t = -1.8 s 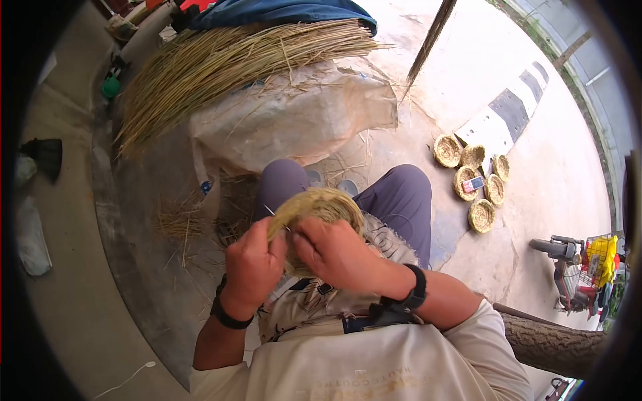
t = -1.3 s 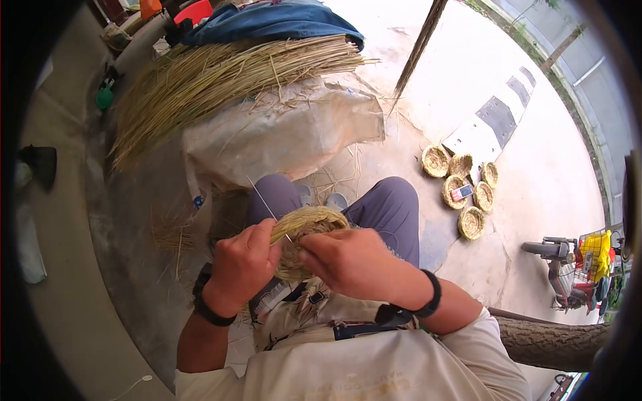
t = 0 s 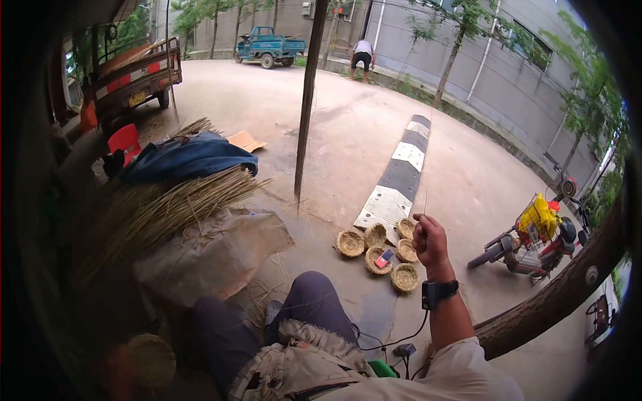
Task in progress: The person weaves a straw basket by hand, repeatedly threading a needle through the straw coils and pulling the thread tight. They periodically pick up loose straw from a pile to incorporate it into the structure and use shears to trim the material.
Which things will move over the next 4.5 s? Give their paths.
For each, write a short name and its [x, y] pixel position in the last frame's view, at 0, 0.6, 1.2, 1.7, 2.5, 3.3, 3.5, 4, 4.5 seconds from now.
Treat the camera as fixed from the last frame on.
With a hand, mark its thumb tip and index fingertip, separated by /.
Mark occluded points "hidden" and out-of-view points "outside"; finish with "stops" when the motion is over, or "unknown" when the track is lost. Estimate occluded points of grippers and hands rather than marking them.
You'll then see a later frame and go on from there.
partly woven straw basket: [149, 361] [248, 362] [248, 358] [253, 356] [228, 351] [230, 340] [232, 338] [230, 334] [250, 346]
long metal needle with thread: [425, 205] [266, 333] [237, 321] [257, 277] [281, 308] [227, 344] [226, 342] [214, 332] [209, 333]
left hand: [126, 359]/[123, 354] [227, 354]/[223, 348] [229, 351]/[225, 343] [229, 352]/[226, 340] [201, 346]/[200, 347] [206, 341]/[204, 335] [209, 339]/[205, 334] [211, 337]/[205, 329] [233, 341]/[229, 335]
right hand: [418, 218]/[411, 217] [275, 338]/[273, 340] [243, 328]/[250, 331] [251, 294]/[247, 304] [299, 304]/[291, 300] [242, 351]/[240, 345] [241, 350]/[239, 345] [234, 345]/[242, 347] [228, 315]/[232, 313]

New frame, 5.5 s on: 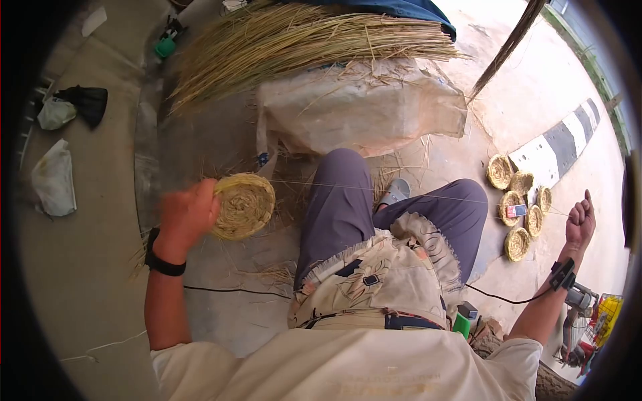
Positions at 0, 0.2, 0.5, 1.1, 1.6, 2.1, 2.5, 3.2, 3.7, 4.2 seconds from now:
partly woven straw basket: [241, 206] [317, 232] [376, 260] [381, 263] [384, 262] [391, 253] [385, 241] [256, 201] [251, 197] [260, 186]
long metal needle with thread: [378, 216] [383, 218] [390, 219] [428, 166] [405, 215] [328, 338] [356, 301] [521, 222] [516, 222] [511, 219]
left hand: [215, 197]/[213, 187] [285, 216]/[287, 203] [347, 238]/[364, 210] [356, 244]/[372, 219] [350, 247]/[357, 230] [357, 243]/[365, 222] [353, 238]/[348, 232] [226, 208]/[223, 200] [221, 209]/[217, 204] [228, 197]/[225, 194]
right hand: [588, 197]/[586, 185] [539, 184]/[530, 167] [402, 234]/[391, 228] [431, 172]/[419, 189] [414, 225]/[418, 237] [347, 315]/[336, 302] [374, 295]/[368, 281] [524, 242]/[519, 230] [519, 241]/[514, 229] [516, 234]/[511, 222]

